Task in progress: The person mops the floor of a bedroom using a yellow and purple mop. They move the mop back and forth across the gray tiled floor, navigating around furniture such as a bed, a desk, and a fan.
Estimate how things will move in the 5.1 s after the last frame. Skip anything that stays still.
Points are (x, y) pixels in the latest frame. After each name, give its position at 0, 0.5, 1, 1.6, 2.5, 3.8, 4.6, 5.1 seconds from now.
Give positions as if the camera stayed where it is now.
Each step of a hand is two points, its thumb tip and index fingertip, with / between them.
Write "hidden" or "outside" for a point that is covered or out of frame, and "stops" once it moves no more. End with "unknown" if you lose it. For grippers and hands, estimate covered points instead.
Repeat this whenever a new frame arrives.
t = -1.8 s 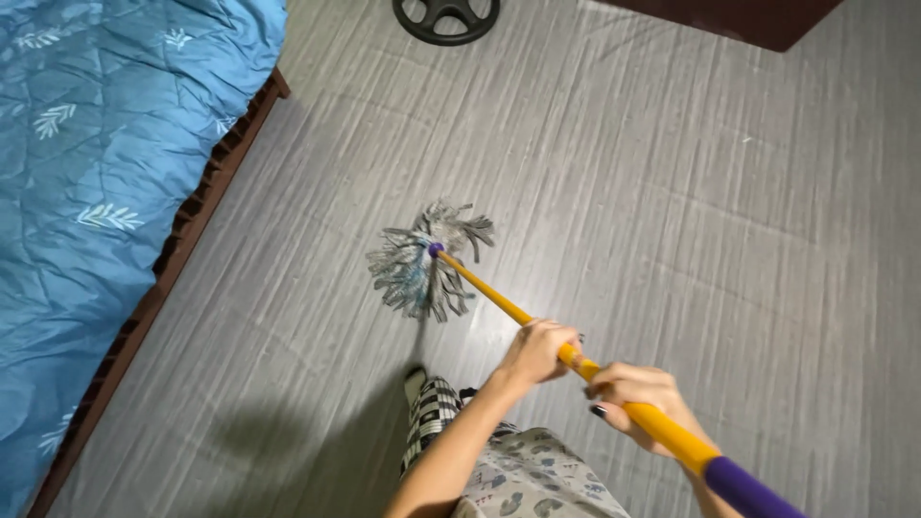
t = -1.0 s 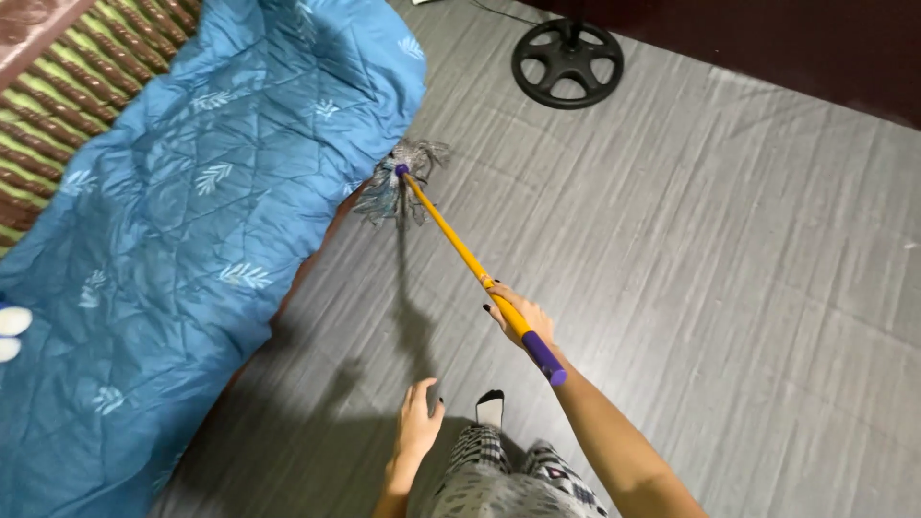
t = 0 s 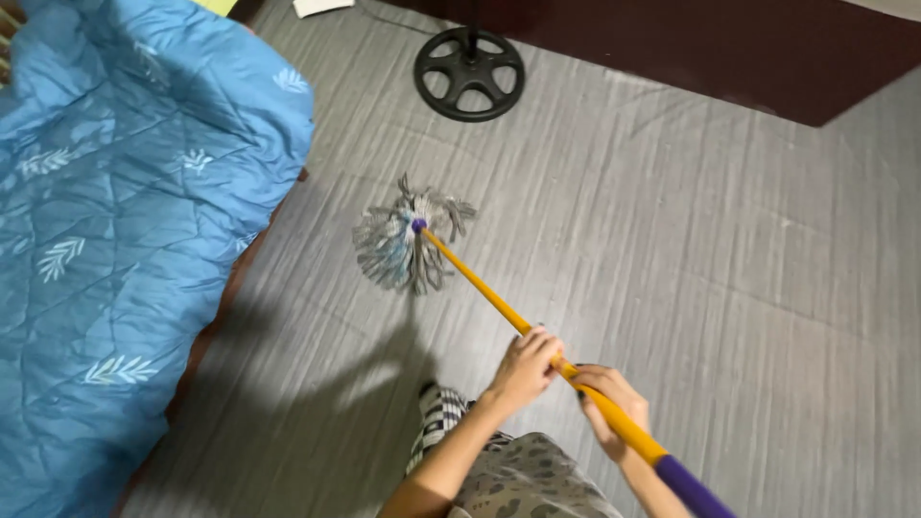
yellow and purple string mop: (484, 289) (374, 158) (330, 68) outside outside (311, 25) (300, 18) outside
left hand: (556, 366)/(556, 358) (410, 248)/(410, 217) (343, 177)/(347, 161) (295, 78)/(298, 63) outside (317, 115)/(328, 74) (315, 99)/(314, 78) (256, 49)/(265, 21)
right hand: (585, 393)/(571, 385) (412, 237)/(405, 226) (364, 127)/(358, 117) (329, 18)/(327, 8) outside (301, 96)/(305, 86) (283, 75)/(285, 73) (286, 41)/(289, 32)

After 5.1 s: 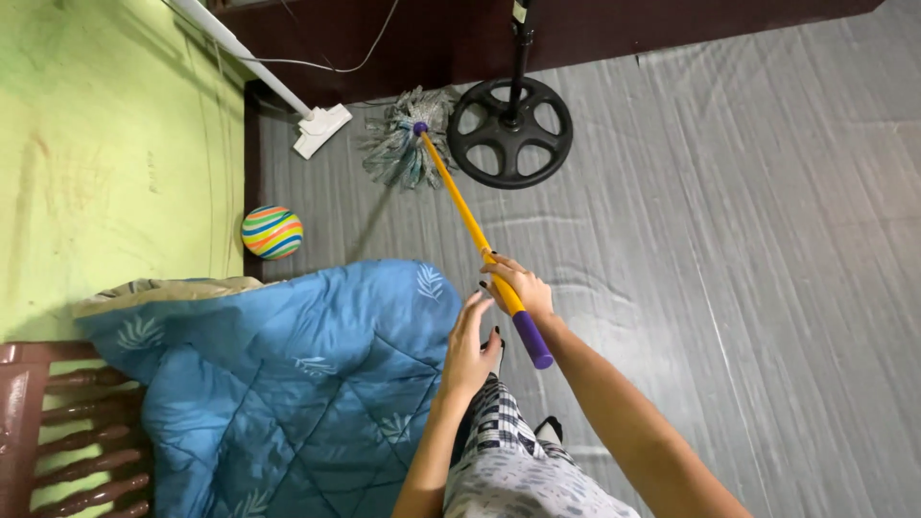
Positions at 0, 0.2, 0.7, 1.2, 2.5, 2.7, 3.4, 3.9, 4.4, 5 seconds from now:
yellow and purple string mop: (462, 207) (477, 226) (615, 377) (721, 438) (704, 316) (735, 377) (779, 400) (755, 182) (757, 170) (869, 245)
left hand: (494, 329)/(492, 296) (497, 338)/(506, 304) (670, 440)/(719, 430) (734, 495)/(751, 502) (645, 397)/(670, 348) (738, 484)/(729, 473) outside/(776, 517) (659, 288)/(677, 258) (691, 279)/(717, 253) (836, 342)/(843, 343)
right hand: (489, 286)/(482, 271) (508, 312)/(502, 299) (727, 502)/(721, 490) outside (659, 417)/(661, 405) (723, 503)/(728, 497) outside (739, 266)/(735, 264) (723, 267)/(723, 261) outside/(881, 335)

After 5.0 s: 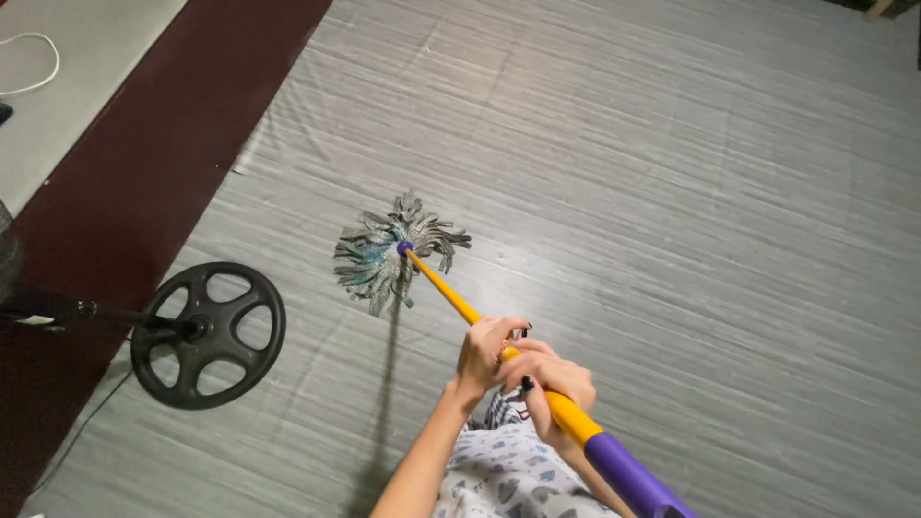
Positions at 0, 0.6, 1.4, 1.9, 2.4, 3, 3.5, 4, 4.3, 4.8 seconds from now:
yellow and purple string mop: (450, 295) (399, 231) (501, 327) (482, 311) (437, 235) (470, 257) (514, 297) (478, 265) (447, 234) (438, 162)
left hand: (522, 337)/(526, 330) (441, 343)/(423, 310) (590, 376)/(577, 390) (547, 365)/(530, 376) (468, 334)/(469, 299) (483, 332)/(481, 296) (591, 370)/(577, 374) (542, 328)/(537, 332) (497, 307)/(496, 308) (479, 237)/(485, 233)
right hand: (530, 376)/(512, 397) (440, 329)/(450, 329) (647, 472)/(628, 475) (582, 458)/(590, 464) (465, 321)/(476, 334) (510, 337)/(514, 351) (651, 451)/(663, 466) (566, 397)/(585, 413) (505, 362)/(522, 377) (492, 252)/(509, 267)

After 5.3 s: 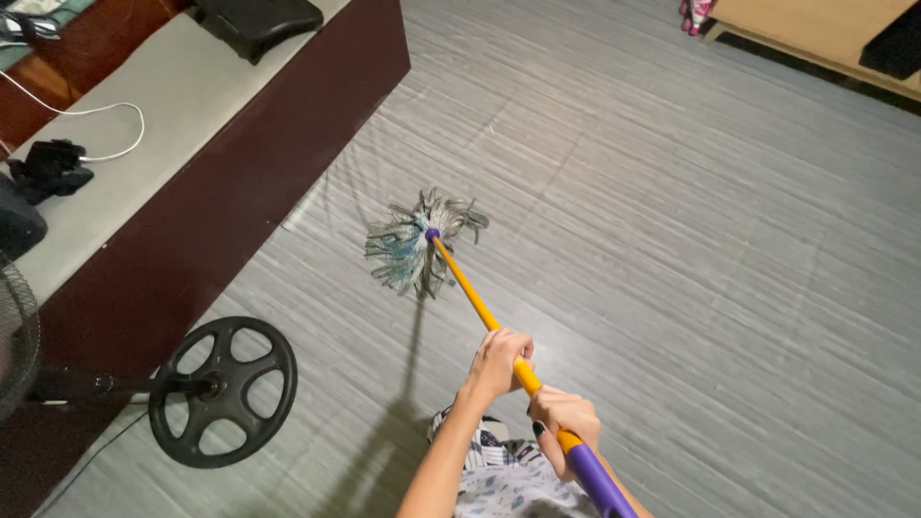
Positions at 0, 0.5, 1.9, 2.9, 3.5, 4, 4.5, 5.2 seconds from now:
yellow and purple string mop: (471, 294) (425, 209) (466, 246) (512, 236) (538, 238) (493, 111) (490, 79) (519, 10)
left hand: (524, 364)/(523, 359) (473, 278)/(464, 235) (494, 308)/(482, 287) (552, 337)/(556, 284) (578, 316)/(570, 326) (473, 253)/(475, 230) (485, 206)/(486, 187) (521, 88)/(534, 73)
right hand: (536, 424)/(553, 443) (466, 271)/(482, 294) (496, 350)/(506, 368) (567, 326)/(556, 318) (590, 356)/(577, 345) (498, 181)/(493, 176) (498, 152)/(495, 145) (522, 54)/(515, 43)

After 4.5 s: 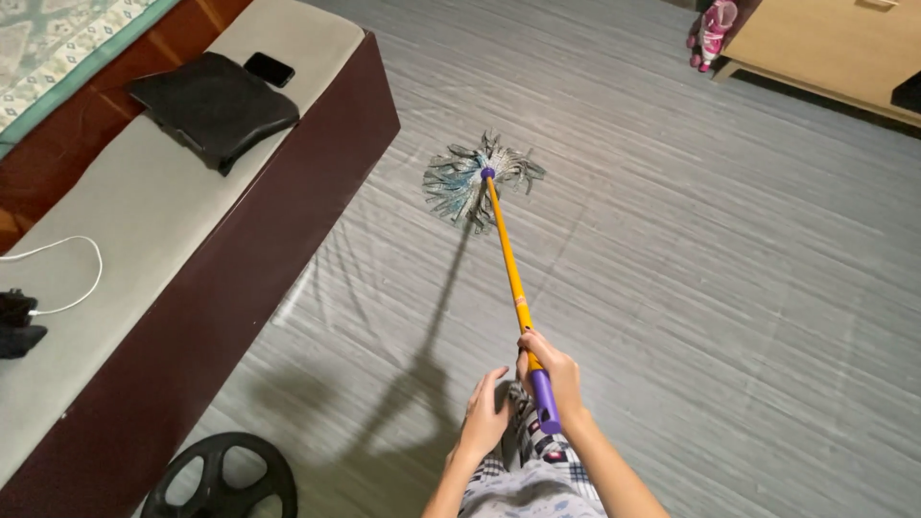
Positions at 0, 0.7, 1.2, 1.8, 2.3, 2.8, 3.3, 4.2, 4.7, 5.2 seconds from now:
yellow and purple string mop: (509, 260) (535, 146) (536, 70) outside outside outside outside outside outside outside
left hand: (508, 397)/(508, 369) (540, 222)/(554, 207) (536, 151)/(549, 143) (529, 12)/(537, 10) outside outside outside outside outside outside
right hand: (524, 355)/(520, 349) (546, 223)/(538, 211) (532, 131)/(530, 122) (513, 15)/(511, 11) outside outside outside outside outside outside

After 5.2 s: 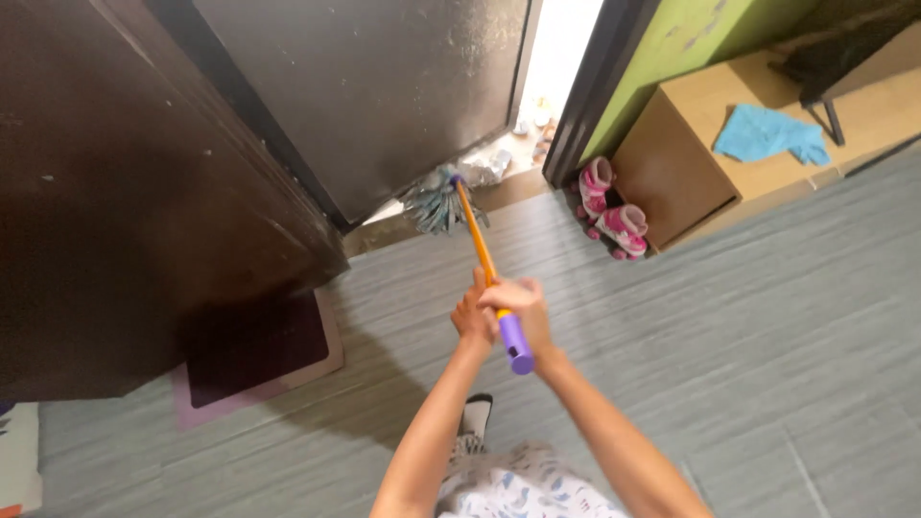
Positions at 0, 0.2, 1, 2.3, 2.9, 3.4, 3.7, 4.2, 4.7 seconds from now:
yellow and purple string mop: (478, 242) (507, 271) (579, 403) outside outside outside outside outside outside
dark gray framed door: (381, 94) (368, 98) (504, 187) (504, 187) (504, 187) (504, 187) hidden hidden hidden
left hand: (486, 295)/(488, 281) (528, 297)/(500, 266) (582, 419)/(583, 410) outside outside outside outside outside outside
right hand: (483, 307)/(482, 305) (537, 325)/(535, 341) outside outside outside outside outside outside outside

